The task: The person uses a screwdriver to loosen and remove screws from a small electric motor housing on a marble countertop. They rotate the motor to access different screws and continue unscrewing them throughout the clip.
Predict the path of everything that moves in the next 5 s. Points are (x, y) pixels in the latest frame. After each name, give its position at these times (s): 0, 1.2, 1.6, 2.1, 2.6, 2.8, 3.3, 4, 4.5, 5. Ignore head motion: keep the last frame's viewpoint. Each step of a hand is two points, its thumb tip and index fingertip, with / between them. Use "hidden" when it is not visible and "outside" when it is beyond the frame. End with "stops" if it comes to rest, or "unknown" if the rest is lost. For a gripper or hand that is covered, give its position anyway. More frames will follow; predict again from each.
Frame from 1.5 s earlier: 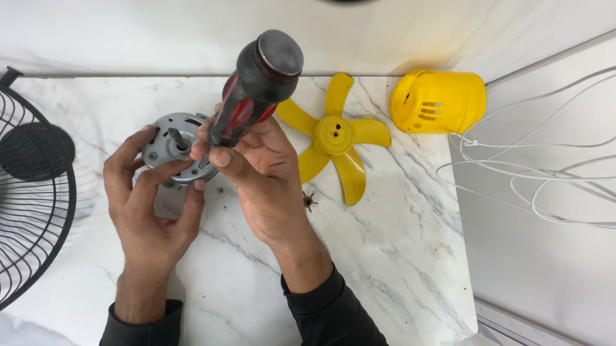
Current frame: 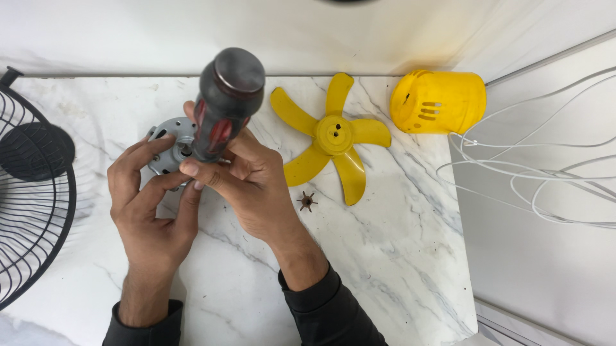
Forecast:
red and black screwdriver: (219, 123) (222, 108) (190, 108) (107, 140) (189, 130) (169, 130) (161, 118) (162, 130) (169, 143) (137, 143)
left hand: (202, 180)/(194, 176) (201, 179)/(188, 182) (198, 183)/(196, 172) (194, 183)/(184, 170) (202, 175)/(190, 185) (198, 177)/(185, 176) (198, 181)/(190, 169) (195, 184)/(187, 173) (189, 184)/(189, 177) (195, 185)/(189, 168)
right hand: (190, 171)/(192, 124) (195, 166)/(211, 150) (189, 172)/(192, 161) (173, 181)/(176, 168) (182, 176)/(197, 162) (184, 184)/(194, 163) (180, 178)/(180, 163) (178, 182)/(176, 159) (178, 186)/(181, 178) (176, 188)/(174, 174)

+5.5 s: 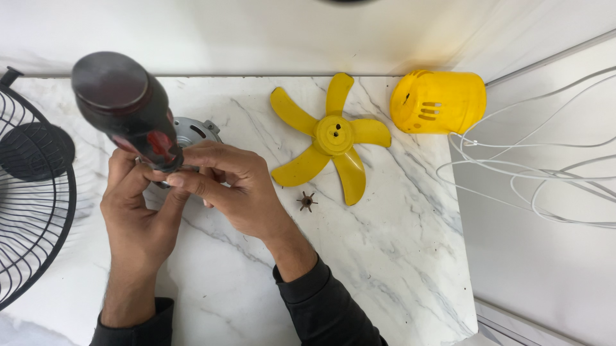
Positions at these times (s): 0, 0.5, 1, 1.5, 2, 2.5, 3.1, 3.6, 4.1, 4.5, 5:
red and black screwdriver: (144, 130) (164, 127) (193, 144) (175, 141) (170, 108) (209, 113) (230, 88) (256, 72) (242, 68) (232, 75) (226, 99)
left hand: (194, 175)/(186, 165) (194, 180)/(189, 168) (196, 178)/(183, 176) (196, 178)/(183, 176) (200, 176)/(184, 177) (198, 180)/(186, 172) (185, 185)/(188, 179) (191, 180)/(187, 172) (177, 185)/(184, 183) (182, 179)/(183, 170) (187, 174)/(184, 170)
right hand: (177, 183)/(173, 167) (181, 181)/(178, 169) (187, 183)/(185, 150) (184, 180)/(183, 168) (190, 171)/(195, 162) (187, 171)/(195, 159) (214, 150)/(217, 143) (234, 132)/(236, 118) (241, 127)/(258, 82) (245, 129)/(244, 97) (235, 128)/(230, 127)

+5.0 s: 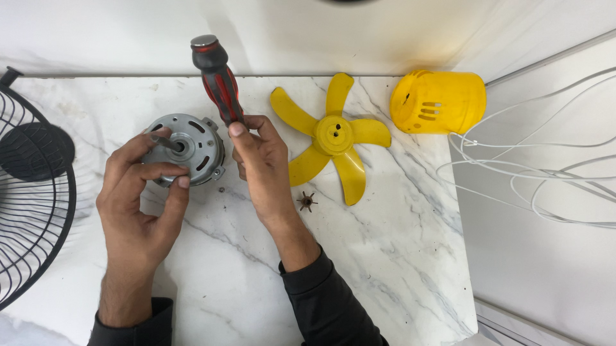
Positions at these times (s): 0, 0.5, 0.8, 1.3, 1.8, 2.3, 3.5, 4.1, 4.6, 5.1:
red and black screwdriver: (225, 99) (247, 106) (238, 109) (236, 109) (241, 108) (251, 97) (274, 98) (237, 113) stops
left hand: (186, 174)/(183, 170) (181, 182)/(184, 176) (196, 184)/(173, 171) (185, 178)/(181, 174) (182, 180)/(181, 176) (181, 189)/(183, 180) (195, 186)/(190, 175) (201, 192)/(196, 172) (198, 191)/(195, 174) (197, 187)/(186, 175)
right hand: (234, 127)/(229, 127) (224, 130)/(224, 134) (213, 136)/(213, 131) (212, 140)/(212, 131) (218, 135)/(217, 129) (248, 127)/(251, 105) (263, 127)/(253, 103) (213, 161)/(215, 135) (216, 162)/(211, 132) (216, 163)/(209, 134)

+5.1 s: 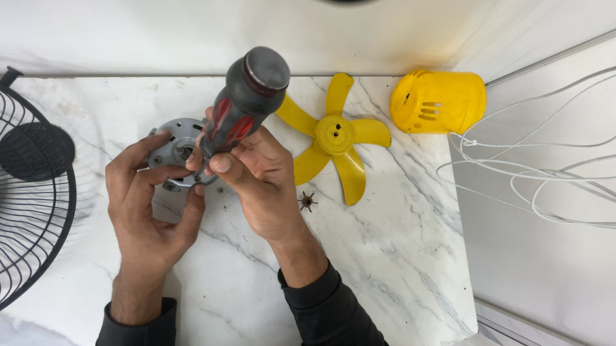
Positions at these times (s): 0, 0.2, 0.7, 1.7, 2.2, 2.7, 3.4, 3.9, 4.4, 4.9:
red and black screwdriver: (239, 113) (236, 115) (223, 119) (220, 121) (197, 140) (172, 133) (173, 141) (173, 135) (183, 142) (233, 73)
left hand: (197, 188)/(186, 175) (198, 189)/(188, 174) (199, 189)/(190, 173) (202, 185)/(187, 185) (200, 184)/(185, 194) (196, 189)/(186, 182) (197, 187)/(180, 186) (189, 188)/(186, 181) stops
right hand: (216, 164)/(209, 135) (215, 165)/(210, 137) (206, 168)/(208, 147) (187, 176)/(204, 150) (179, 183)/(187, 147) (182, 181)/(189, 169) (185, 180)/(194, 164) (192, 180)/(195, 172) (198, 179)/(200, 168) (242, 130)/(246, 123)

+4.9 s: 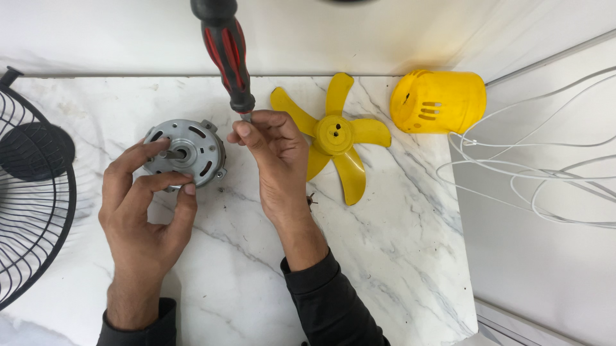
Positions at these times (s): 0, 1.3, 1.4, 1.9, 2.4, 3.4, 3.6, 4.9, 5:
red and black screwdriver: (232, 72) (239, 114) (240, 115) (256, 114) (244, 115) (238, 114) (237, 114) (226, 114) (226, 113)
left hand: (187, 185)/(184, 182) (184, 184)/(178, 184) (183, 183)/(175, 185) (162, 181)/(164, 175) (160, 182)/(159, 172) (146, 187)/(164, 176) (142, 187)/(165, 173) (154, 170)/(141, 177) (154, 165)/(145, 170)
right hand: (241, 129)/(245, 122) (190, 155)/(220, 135) (191, 157)/(219, 127) (210, 138)/(232, 135) (201, 145)/(226, 135) (199, 149)/(224, 137) (198, 150)/(221, 137) (196, 145)/(217, 139) (197, 142)/(218, 138)

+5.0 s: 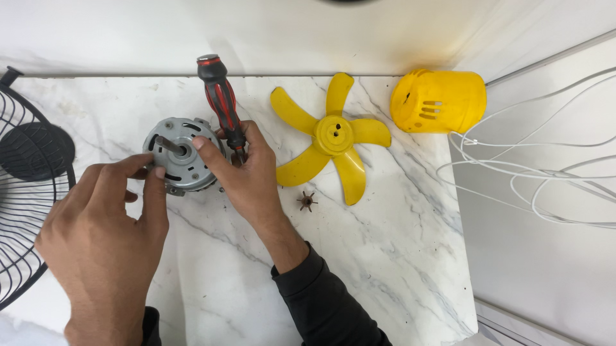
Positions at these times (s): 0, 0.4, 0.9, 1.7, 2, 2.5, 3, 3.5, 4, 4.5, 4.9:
left hand: (153, 165)/(143, 171) (149, 178)/(137, 189) (150, 179)/(142, 178) (156, 183)/(154, 174) (153, 185)/(148, 179) (152, 170)/(133, 171) (165, 172)/(141, 169) (162, 163)/(136, 172) (161, 174)/(141, 180) (157, 178)/(151, 170) (156, 184)/(157, 171)
right hand: (196, 142)/(217, 138) (197, 141)/(215, 136) (199, 140)/(216, 139) (203, 136)/(219, 140) (202, 137)/(217, 143) (203, 141)/(220, 145) (206, 140)/(220, 143) (204, 143)/(220, 144) (205, 142)/(219, 144) stops

